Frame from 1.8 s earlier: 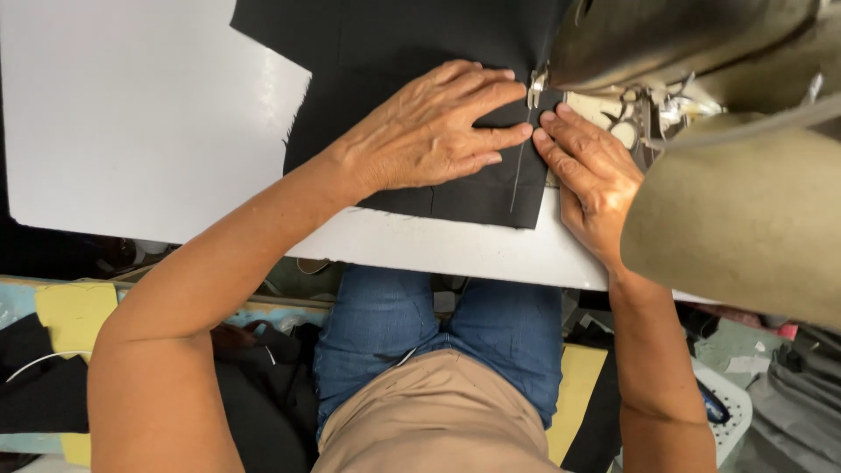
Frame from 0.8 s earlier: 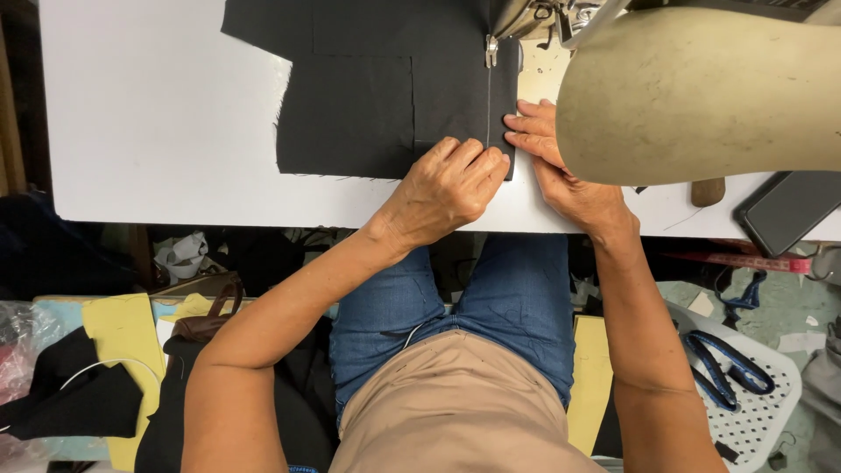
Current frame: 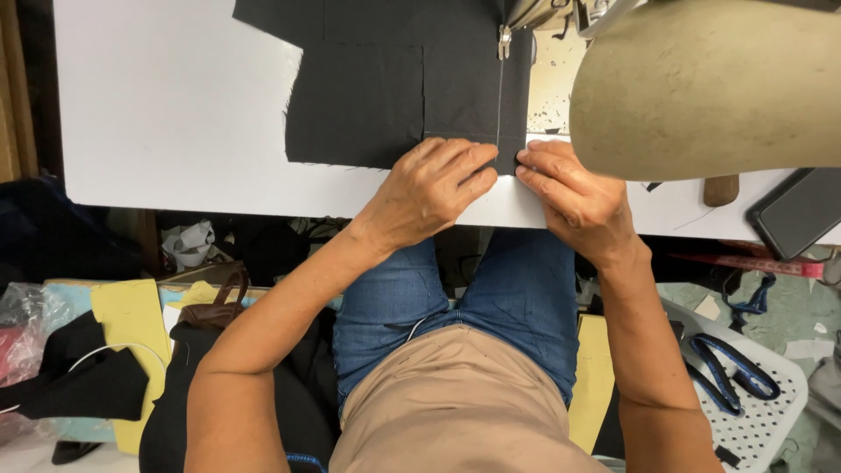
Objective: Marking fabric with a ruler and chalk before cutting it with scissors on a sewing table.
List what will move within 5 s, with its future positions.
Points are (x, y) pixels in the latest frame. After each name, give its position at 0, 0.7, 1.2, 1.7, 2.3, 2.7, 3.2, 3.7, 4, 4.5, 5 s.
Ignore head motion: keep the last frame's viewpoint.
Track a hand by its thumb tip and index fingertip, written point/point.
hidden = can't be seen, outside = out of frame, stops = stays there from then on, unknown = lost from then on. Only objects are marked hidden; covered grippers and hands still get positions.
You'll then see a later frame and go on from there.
black fabric piece: (411, 55) (412, 53) (403, 60) (407, 51) (408, 56) (390, 32) (389, 29) (388, 27) (389, 21) (392, 8) outside
left hand: (478, 167)/(495, 164) (472, 149)/(498, 148) (392, 134)/(421, 123) (360, 143)/(378, 130) (467, 164)/(486, 161) (462, 167)/(487, 165) (459, 168)/(483, 162) (460, 166)/(481, 158) (464, 160)/(481, 151) (462, 148)/(487, 132) (459, 132)/(489, 114)
right hand: (536, 167)/(517, 177) (537, 170)/(520, 178) (541, 172)/(509, 173) (541, 170)/(508, 172) (540, 173)/(510, 170) (537, 168)/(508, 169) (518, 161)/(497, 162) (514, 158)/(495, 155) (517, 155)/(494, 148) (523, 146)/(498, 127) (528, 138)/(502, 106)

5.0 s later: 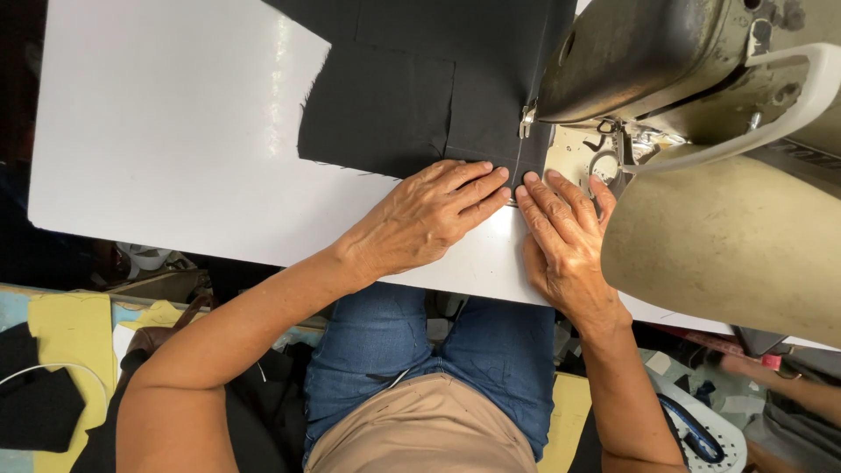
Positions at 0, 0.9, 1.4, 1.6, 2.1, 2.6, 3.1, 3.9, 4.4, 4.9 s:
black fabric piece: (423, 66) (438, 10) outside (442, 2) (440, 4) (435, 11) (426, 50) stops
left hand: (472, 206)/(504, 192) (482, 175)/(513, 158) (480, 170)/(515, 155) (478, 172)/(512, 158) (476, 172)/(512, 159) (477, 173)/(512, 160) (475, 170)/(513, 156) (482, 173)/(508, 159) (398, 102)/(430, 109) (390, 91)/(422, 98)
right hand: (537, 221)/(518, 188) (521, 193)/(523, 160) (528, 187)/(527, 155) (529, 192)/(530, 154) (535, 196)/(535, 163) (539, 187)/(534, 169) (537, 194)/(531, 173) (566, 170)/(548, 137) (580, 174)/(543, 143) (579, 174)/(538, 153)

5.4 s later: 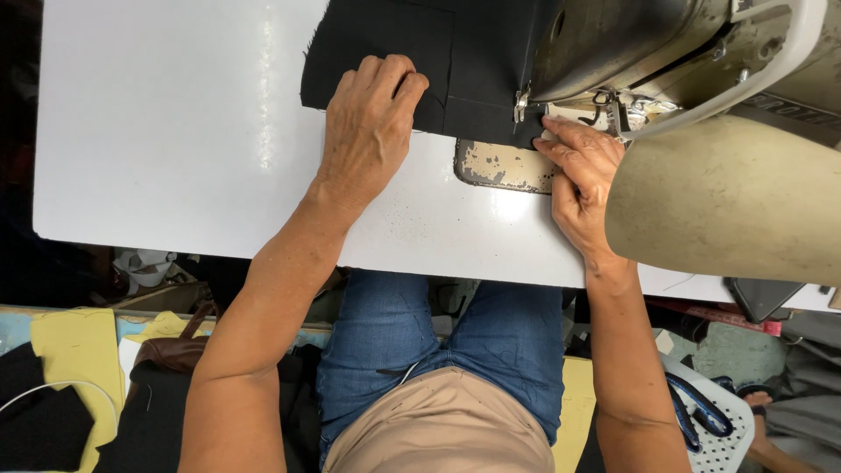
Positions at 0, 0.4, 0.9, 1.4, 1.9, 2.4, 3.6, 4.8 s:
black fabric piece: (424, 42) (423, 43) (423, 39) (424, 37) (426, 35) (427, 28) (331, 27) (364, 195)
left hand: (381, 85)/(416, 87) (386, 82)/(417, 84) (479, 131)/(487, 118) (495, 167)/(505, 141) (496, 167)/(505, 135) (496, 168)/(508, 125) (475, 56)/(464, 15) (383, 122)/(360, 108)
right hand: (573, 163)/(534, 145) (569, 163)/(531, 147) (561, 162)/(530, 146) (552, 161)/(525, 142) (550, 156)/(524, 137) (533, 152)/(529, 122) (654, 238)/(658, 265) (593, 279)/(575, 248)

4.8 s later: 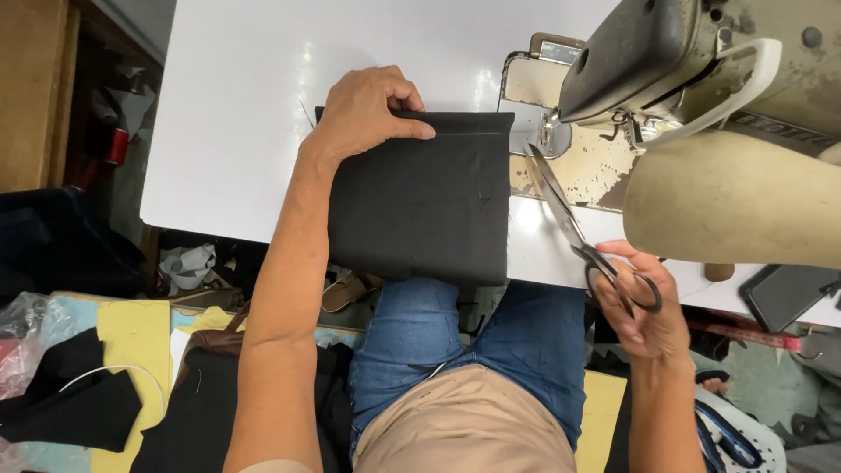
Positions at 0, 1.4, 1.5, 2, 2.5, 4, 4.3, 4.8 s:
black fabric piece: (414, 197) (352, 147) (352, 147) (352, 147) (352, 147) (350, 132) (340, 125) (345, 131)
metal scissors: (585, 243) (641, 256) stops
left hand: (434, 136)/(415, 124) (560, 360)/(572, 304) (551, 367)/(559, 303) (516, 350)/(505, 309) (479, 323)/(465, 275) (439, 154)/(436, 107) (498, 167)/(496, 102) (522, 182)/(519, 123)
right hand: (618, 275)/(601, 250) (604, 337)/(584, 371) (592, 338)/(575, 372) (519, 322)/(525, 354) (467, 307)/(489, 334) (666, 251)/(661, 235) (690, 248)/(690, 228) (727, 256)/(716, 250)

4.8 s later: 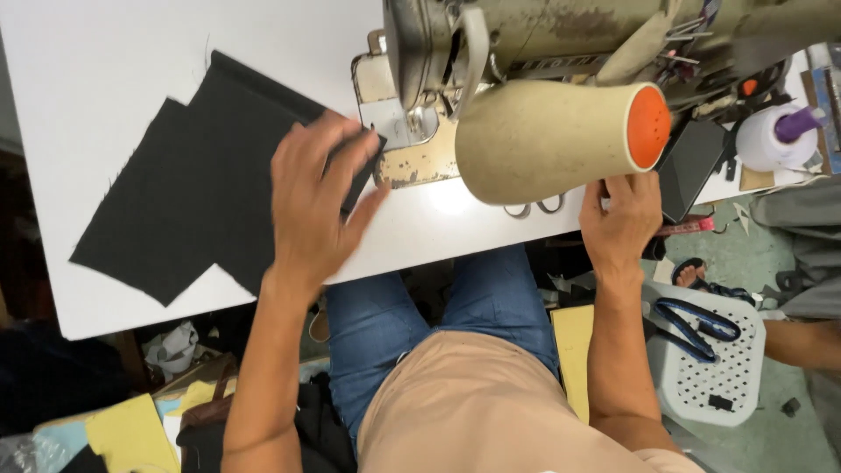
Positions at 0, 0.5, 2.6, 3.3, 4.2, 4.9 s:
clear plastic ruler: hidden hidden (615, 274) (270, 270) (282, 247) (281, 248)
left hand: (389, 176)/(366, 125) (417, 235)/(413, 196) (545, 330)/(556, 262) (294, 239)/(289, 211) (302, 225)/(298, 196) (300, 228)/(299, 198)
right hand: (606, 172)/(595, 170) (603, 170)/(598, 182) (714, 282)/(723, 272) (406, 197)/(395, 198) stops

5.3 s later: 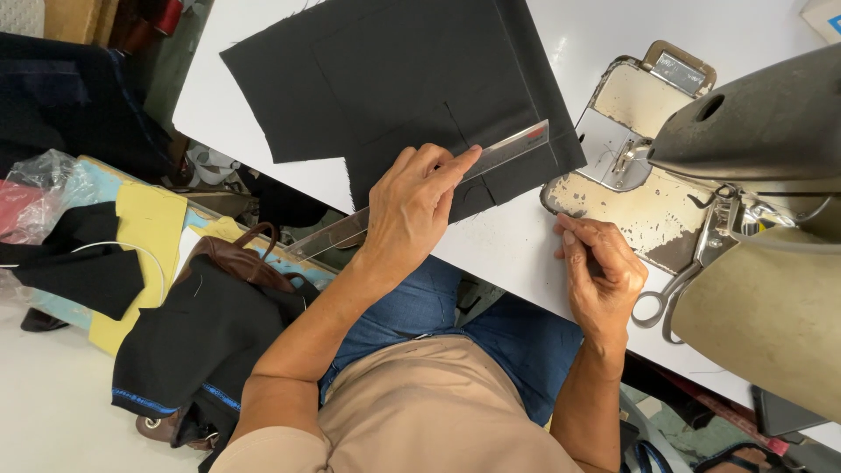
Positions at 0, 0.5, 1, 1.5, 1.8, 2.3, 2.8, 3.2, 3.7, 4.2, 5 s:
clear plastic ruler: (423, 187) (420, 187) (419, 187) (418, 187) (416, 187) (416, 189) (415, 189) (356, 85) (360, 70) stops
left hand: (448, 180)/(476, 154) (445, 180)/(475, 156) (446, 177)/(475, 154) (445, 180)/(476, 154) (443, 178)/(474, 154) (445, 179)/(472, 156) (448, 175)/(473, 154) (396, 62)/(421, 38) (401, 48)/(422, 32) stops

